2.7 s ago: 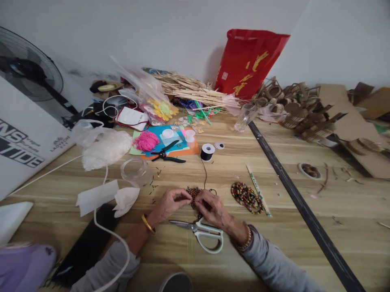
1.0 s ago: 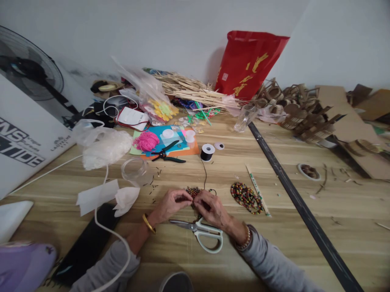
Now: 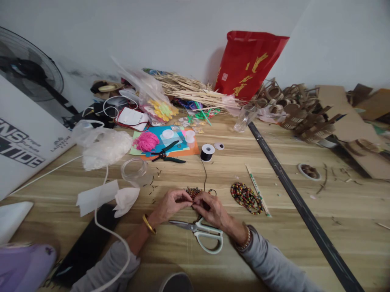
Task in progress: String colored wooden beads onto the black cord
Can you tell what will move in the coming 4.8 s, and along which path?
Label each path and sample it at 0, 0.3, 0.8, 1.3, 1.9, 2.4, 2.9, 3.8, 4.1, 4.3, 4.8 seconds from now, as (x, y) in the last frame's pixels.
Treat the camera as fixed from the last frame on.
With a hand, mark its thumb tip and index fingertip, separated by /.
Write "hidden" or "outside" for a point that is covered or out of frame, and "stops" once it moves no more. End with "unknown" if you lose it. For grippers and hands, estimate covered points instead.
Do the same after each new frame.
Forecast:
left hand: (192, 204)/(191, 204) (193, 204)/(190, 205) (192, 204)/(191, 206) (191, 201)/(190, 203) (192, 202)/(190, 202) (192, 203)/(191, 201) (192, 203)/(191, 205) (193, 206)/(194, 209) (195, 209)/(194, 214) (195, 209)/(194, 213) (190, 206)/(188, 214)
right hand: (193, 206)/(194, 206) (194, 206)/(195, 206) (193, 207)/(194, 207) (195, 208)/(196, 209) (194, 205)/(195, 207) (195, 204)/(196, 207) (194, 205)/(194, 206) (198, 199)/(198, 202) stops

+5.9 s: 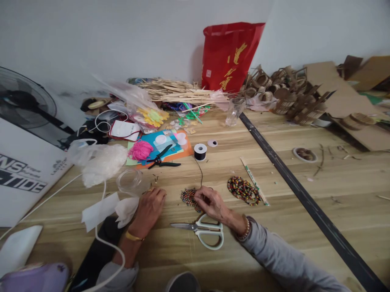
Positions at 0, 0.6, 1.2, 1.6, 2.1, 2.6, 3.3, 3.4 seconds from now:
left hand: (165, 195)/(167, 200) (178, 227)/(184, 207) (175, 205)/(177, 192) (190, 195)/(190, 201) (191, 197)/(190, 203) (184, 194)/(184, 198) (181, 202)/(185, 204) (181, 203)/(185, 204)

